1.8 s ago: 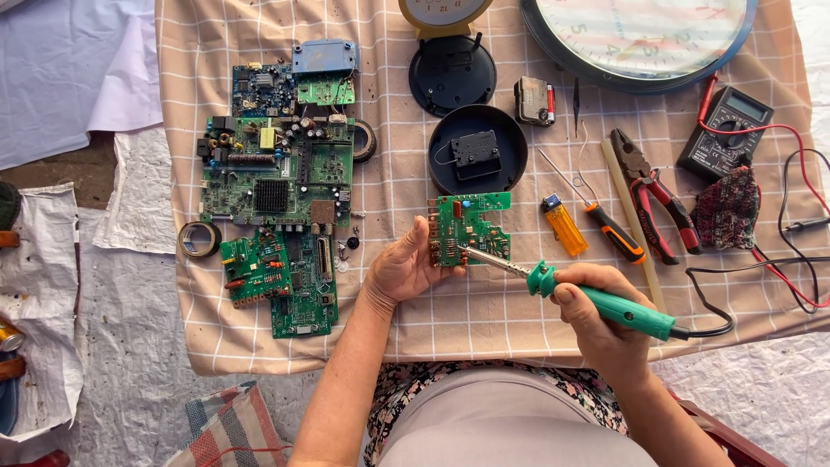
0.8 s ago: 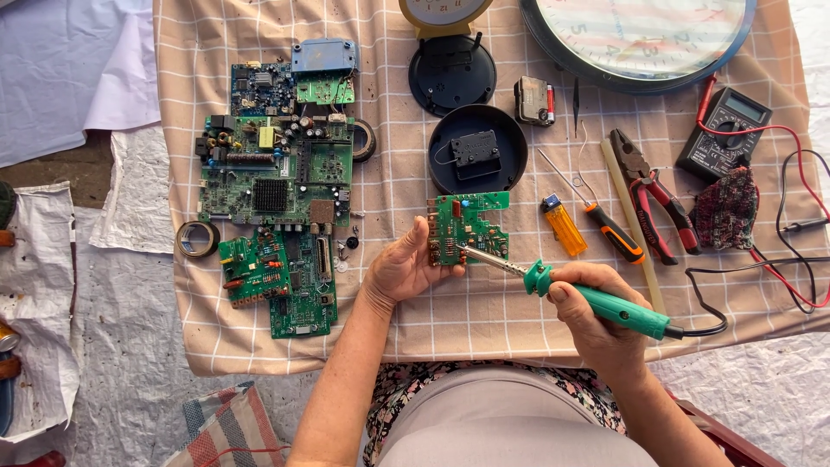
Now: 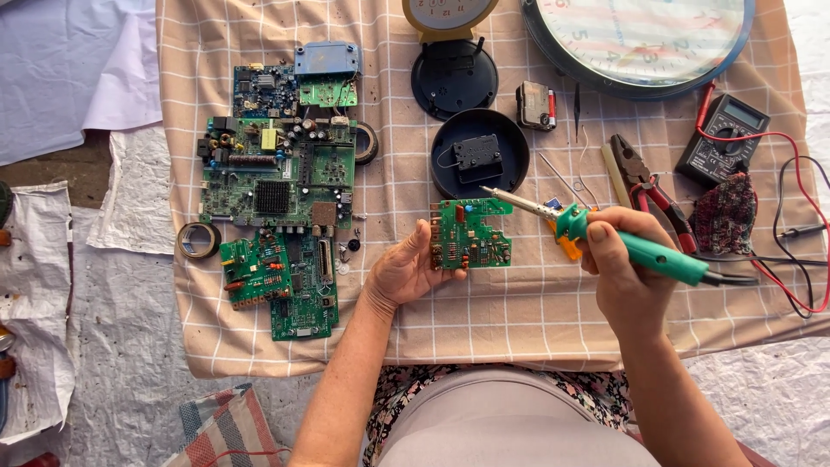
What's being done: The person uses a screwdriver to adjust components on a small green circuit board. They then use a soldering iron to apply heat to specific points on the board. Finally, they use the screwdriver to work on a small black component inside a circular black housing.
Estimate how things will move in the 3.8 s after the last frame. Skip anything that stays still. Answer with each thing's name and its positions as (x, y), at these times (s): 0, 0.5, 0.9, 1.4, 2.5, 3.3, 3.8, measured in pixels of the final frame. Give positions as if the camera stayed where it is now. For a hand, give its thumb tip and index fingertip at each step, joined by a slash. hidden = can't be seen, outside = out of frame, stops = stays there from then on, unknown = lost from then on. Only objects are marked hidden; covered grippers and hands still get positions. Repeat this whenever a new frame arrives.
green-handled soldering iron: (606, 236) (577, 214) (577, 212) (654, 247) (727, 214) (710, 189) (710, 189)
small notched green circuit board: (471, 235) (474, 234) (473, 235) (476, 238) (461, 236) (431, 226) (311, 195)
left hand: (421, 219)/(457, 213) (424, 220)/(458, 215) (424, 221)/(458, 216) (430, 226)/(466, 226) (416, 219)/(451, 218) (386, 222)/(422, 202) (281, 178)/(294, 186)
right hand: (596, 229)/(594, 221) (563, 199)/(564, 194) (562, 200)/(565, 194) (659, 241)/(655, 237) (775, 224)/(740, 214) (665, 252)/(657, 246) (611, 249)/(605, 243)

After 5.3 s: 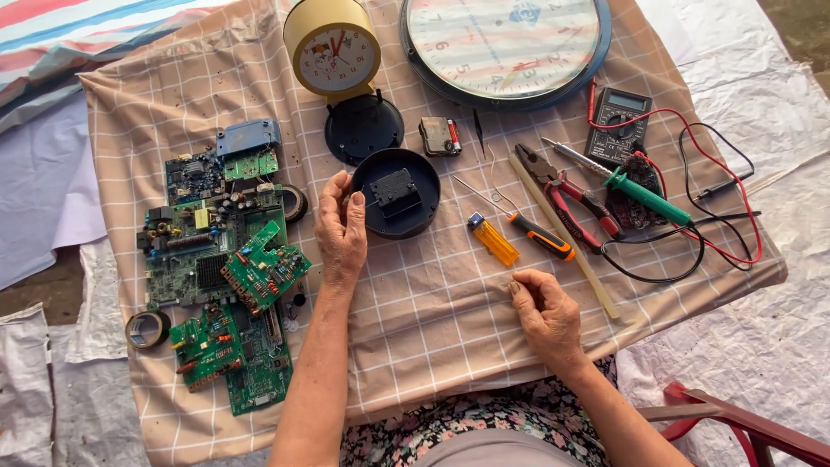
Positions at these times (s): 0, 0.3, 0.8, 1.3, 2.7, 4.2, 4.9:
right hand: (512, 286)/(513, 279) (514, 239)/(512, 230) (448, 158)/(418, 114) (444, 165)/(431, 109) (441, 205)/(436, 177) (412, 218)/(396, 171) (413, 220)/(396, 174)

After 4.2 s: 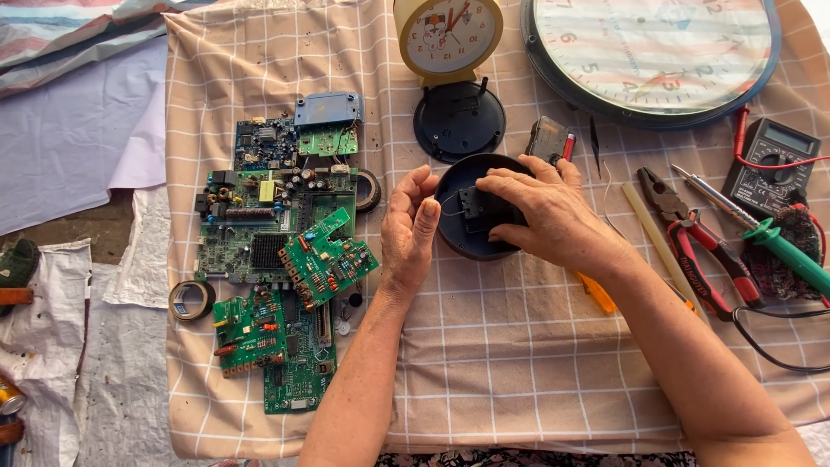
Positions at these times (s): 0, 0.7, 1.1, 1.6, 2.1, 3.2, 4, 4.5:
left hand: (433, 201)/(426, 169) (432, 202)/(425, 169) (432, 203)/(427, 172) (443, 204)/(434, 175) (469, 220)/(461, 187) (473, 224)/(467, 182) (460, 213)/(461, 202) (607, 262)/(625, 241)
right hand: (491, 237)/(483, 181) (493, 240)/(483, 184) (494, 238)/(480, 184) (500, 228)/(491, 187) (502, 220)/(489, 201) (501, 216)/(487, 201) (716, 132)/(714, 143) (706, 136)/(704, 149)

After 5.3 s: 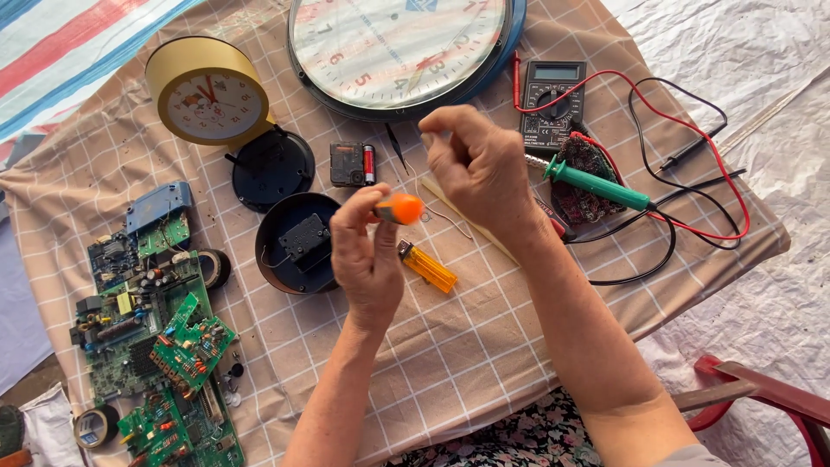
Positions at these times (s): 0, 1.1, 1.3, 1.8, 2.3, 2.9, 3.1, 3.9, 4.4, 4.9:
orange and black screwdriver: (389, 210) (387, 202) (390, 203) (428, 177) (414, 208) (405, 210) (413, 206) (401, 225) stops
left hand: (395, 215)/(383, 195) (398, 222)/(379, 198) (386, 232)/(368, 214) (304, 235)/(293, 219) (325, 239)/(324, 226) (320, 238)/(324, 225) (315, 237)/(324, 224) (296, 234)/(322, 223) stops
right hand: (434, 136)/(421, 127) (386, 227)/(371, 194) (385, 220)/(383, 204) (427, 163)/(436, 166) (414, 204)/(427, 189) (404, 207)/(419, 194) (411, 204)/(427, 188) (399, 229)/(411, 210) stops

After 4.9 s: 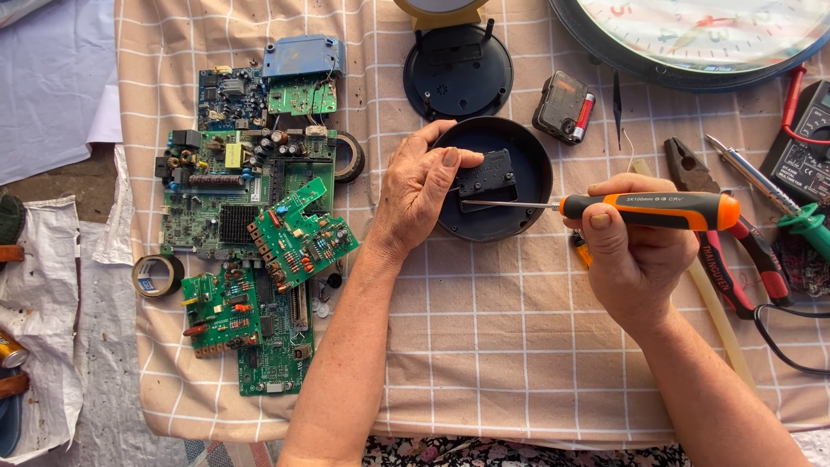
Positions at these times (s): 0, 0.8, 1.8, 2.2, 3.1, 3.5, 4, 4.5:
orange and black screwdriver: (595, 208) (611, 201) (678, 174) (657, 178) (657, 177) (646, 175) (673, 192) (612, 198)
right hand: (591, 212)/(607, 193) (607, 199)/(624, 183) (688, 163)/(696, 160) (659, 168)/(672, 163) (662, 168)/(672, 162) (643, 172)/(661, 159) (707, 179)/(697, 179) (611, 197)/(624, 180)

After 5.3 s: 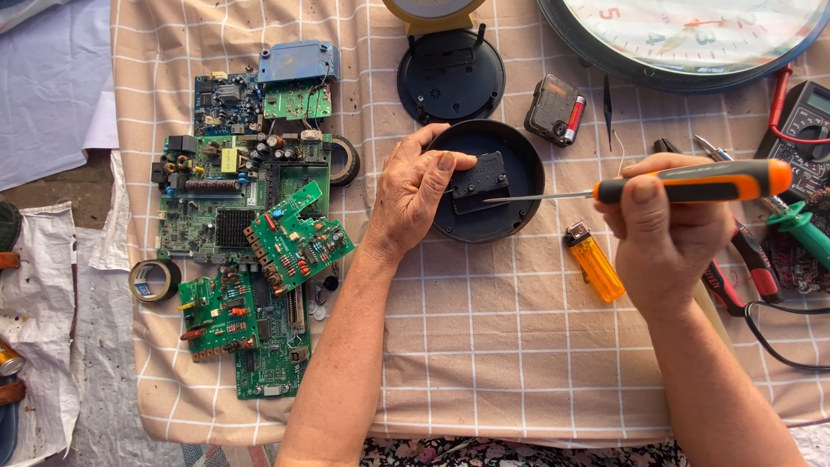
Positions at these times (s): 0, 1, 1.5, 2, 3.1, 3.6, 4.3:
orange and black screwdriver: (630, 189) (635, 184) (638, 181) (741, 142) (651, 138) (603, 176) (603, 176)
left hand: (453, 162)/(471, 160) (457, 165)/(472, 165) (457, 165)/(472, 166) (451, 160)/(456, 138) (450, 161)/(457, 142) (445, 164)/(452, 144) (412, 154)/(409, 133)
right hand: (636, 181)/(638, 174) (640, 174)/(649, 166) (639, 170)/(651, 163) (741, 125)/(756, 129) (662, 177)/(666, 142) (637, 193)/(660, 190) (588, 193)/(624, 199)

